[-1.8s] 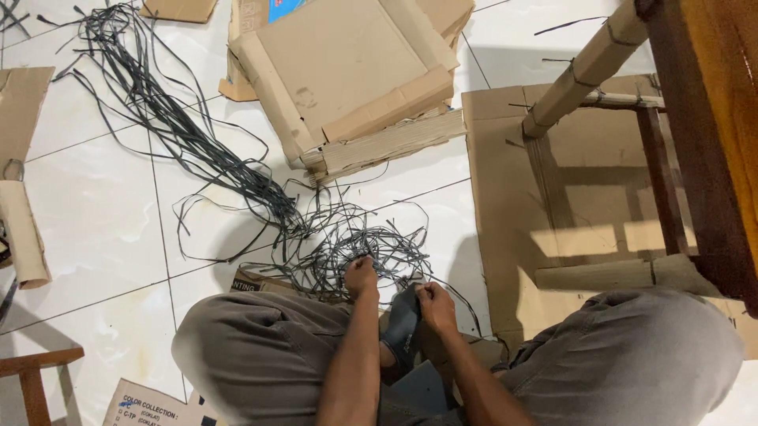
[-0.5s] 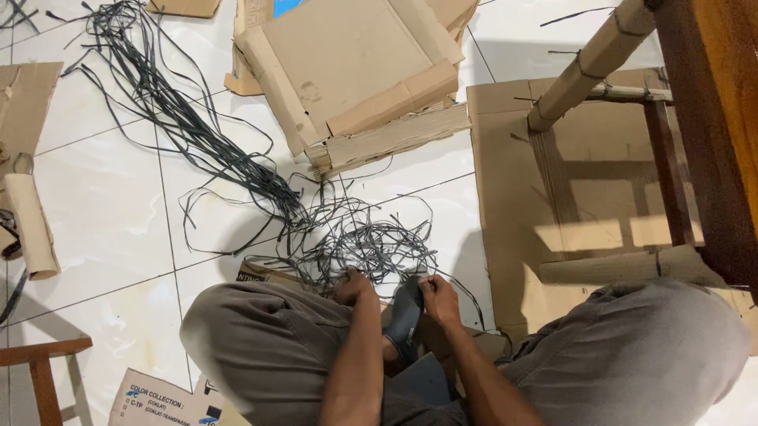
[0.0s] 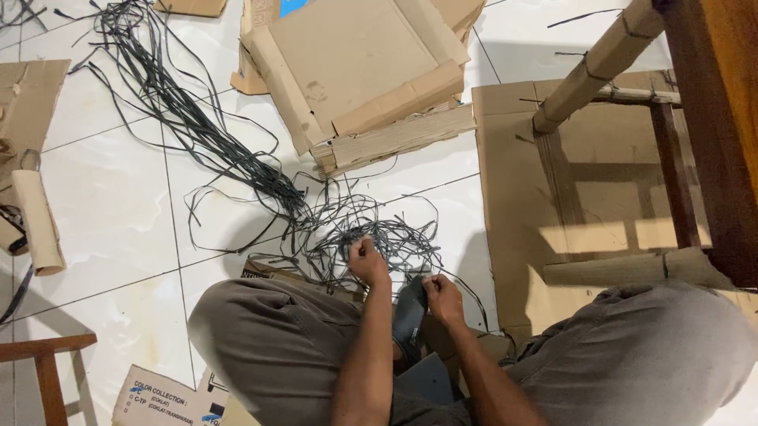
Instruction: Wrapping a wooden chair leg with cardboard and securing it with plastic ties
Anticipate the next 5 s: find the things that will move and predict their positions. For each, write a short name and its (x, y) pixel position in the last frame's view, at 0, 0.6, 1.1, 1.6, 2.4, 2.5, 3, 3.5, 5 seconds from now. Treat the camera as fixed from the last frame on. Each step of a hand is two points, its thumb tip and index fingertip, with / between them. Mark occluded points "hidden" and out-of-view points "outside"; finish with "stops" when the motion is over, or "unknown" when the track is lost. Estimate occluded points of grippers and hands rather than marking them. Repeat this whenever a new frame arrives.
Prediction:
short black plastic tie: (365, 240) (426, 239) (445, 242) (494, 258) (572, 311) (581, 309) (605, 277) (600, 280) (583, 301)
left hand: (366, 237)/(365, 237) (419, 222)/(419, 222) (424, 214)/(422, 216) (473, 222)/(469, 222) (566, 276)/(564, 276) (563, 264)/(563, 268) (615, 251)/(599, 252) (569, 242)/(583, 248) (587, 295)/(579, 294)
right hand: (424, 279)/(427, 283) (456, 250)/(449, 246) (460, 250)/(453, 255) (522, 285)/(510, 289) (603, 340)/(593, 333) (626, 346)/(612, 353) (639, 287)/(639, 291) (632, 284)/(628, 290) (581, 306)/(574, 307)

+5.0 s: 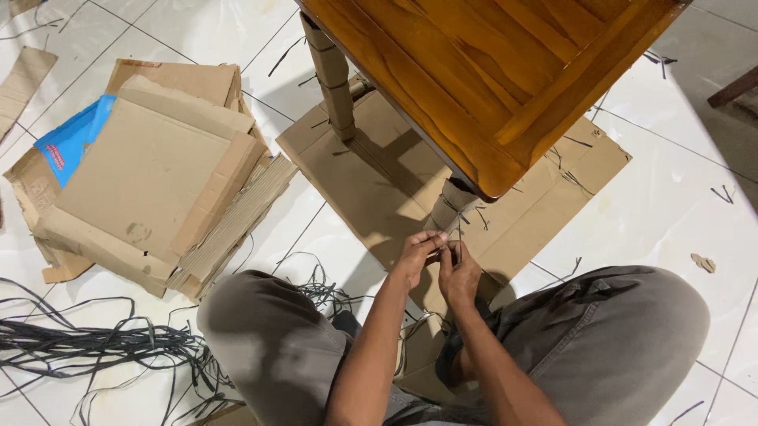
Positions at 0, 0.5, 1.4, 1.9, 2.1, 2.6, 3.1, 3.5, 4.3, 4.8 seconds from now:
left hand: (448, 236)/(445, 238) (447, 240)/(444, 238) (438, 248)/(435, 242) (432, 241)/(433, 240) (432, 238)/(435, 237) (432, 227)/(435, 232) (438, 235)/(433, 237) (438, 243)/(438, 233) (429, 233)/(428, 231) (427, 231)/(428, 232)
right hand: (445, 248)/(441, 253) (455, 243)/(454, 245) (442, 239)/(446, 242) (443, 243)/(442, 239) (441, 242)/(439, 239) (442, 239)/(443, 239) (449, 238)/(448, 236) (446, 240)/(446, 240) (455, 236)/(462, 240) (456, 236)/(460, 243)

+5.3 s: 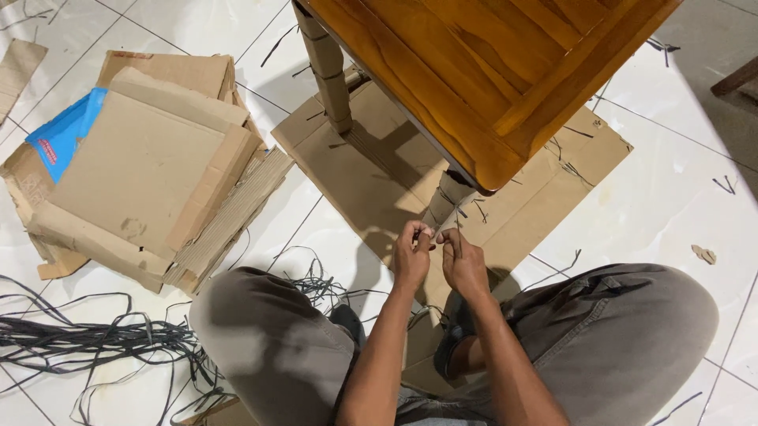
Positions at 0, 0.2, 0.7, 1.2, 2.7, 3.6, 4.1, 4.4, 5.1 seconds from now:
left hand: (427, 232)/(430, 233) (424, 228)/(427, 230) (426, 225)/(430, 224) (427, 226)/(429, 227) (434, 243)/(438, 238) (433, 235)/(436, 233) (439, 223)/(439, 228) stops
right hand: (450, 245)/(440, 242) (451, 241)/(441, 239) (465, 228)/(451, 231) (455, 242)/(447, 238) (445, 230)/(445, 237) (442, 233)/(440, 230) (445, 230)/(445, 230) stops

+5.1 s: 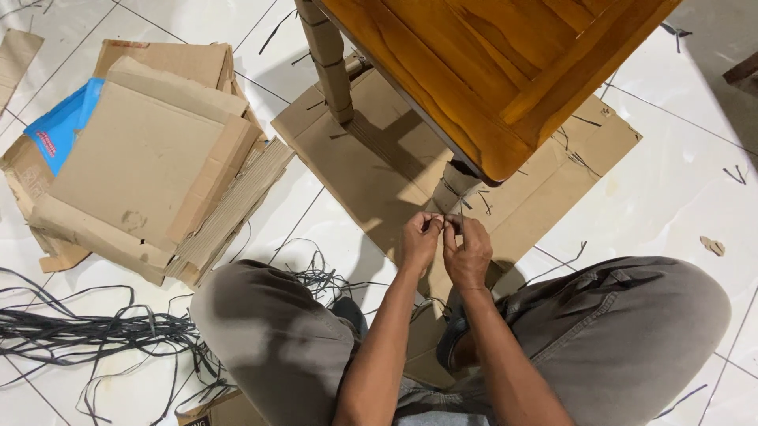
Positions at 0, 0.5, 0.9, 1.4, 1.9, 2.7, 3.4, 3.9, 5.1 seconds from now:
left hand: (440, 219)/(441, 222) (439, 219)/(441, 219) (438, 224)/(440, 220) (440, 223)/(440, 218) (439, 221)/(439, 221) (439, 218)/(440, 219) (433, 215)/(436, 216) (432, 212)/(438, 215) (426, 210)/(433, 212)

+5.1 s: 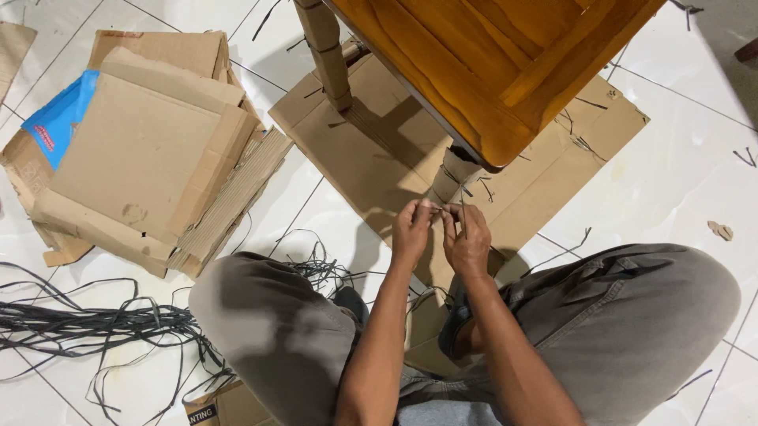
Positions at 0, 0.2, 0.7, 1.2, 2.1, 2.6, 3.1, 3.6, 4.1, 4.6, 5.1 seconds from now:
left hand: (426, 203)/(434, 205) (427, 201)/(442, 206) (443, 207)/(443, 210) (442, 204)/(439, 210) (441, 216)/(442, 207) (441, 214)/(440, 204) (441, 211)/(441, 206) (439, 209)/(440, 208) (435, 203)/(435, 206) (431, 201)/(433, 199) (426, 209)/(430, 209)
right hand: (446, 211)/(446, 210) (449, 210)/(448, 209) (450, 209)/(450, 209) (449, 207)/(448, 205) (449, 210)/(448, 207) (449, 210)/(448, 209) (451, 209)/(449, 209) (456, 208)/(453, 208) (458, 210)/(461, 212) (453, 216)/(452, 220) (438, 229)/(441, 232)

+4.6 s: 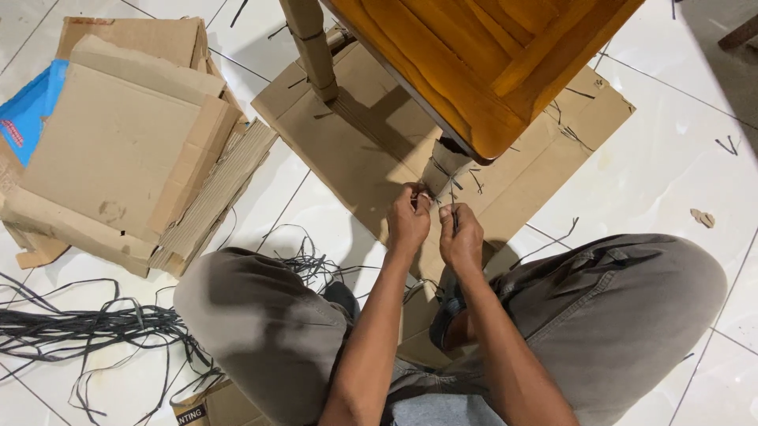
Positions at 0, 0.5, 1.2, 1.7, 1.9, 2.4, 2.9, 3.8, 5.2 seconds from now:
short black plastic tie: hidden hidden hidden hidden hidden hidden (288, 282) (245, 279) (392, 227)
left hand: (422, 196)/(424, 194) (418, 203)/(422, 203) (387, 232)/(390, 230) (335, 255)/(337, 254) (317, 271)/(320, 268) (302, 296)/(303, 298) (291, 278)/(289, 281) (234, 272)/(241, 277) (382, 222)/(380, 221)
right hand: (445, 211)/(444, 215) (430, 223)/(433, 226) (396, 247)/(393, 249) (354, 271)/(356, 273) (344, 276)/(351, 277) (340, 277)/(348, 277) (342, 276)/(349, 276) (342, 276)/(349, 277) (412, 235)/(409, 234)

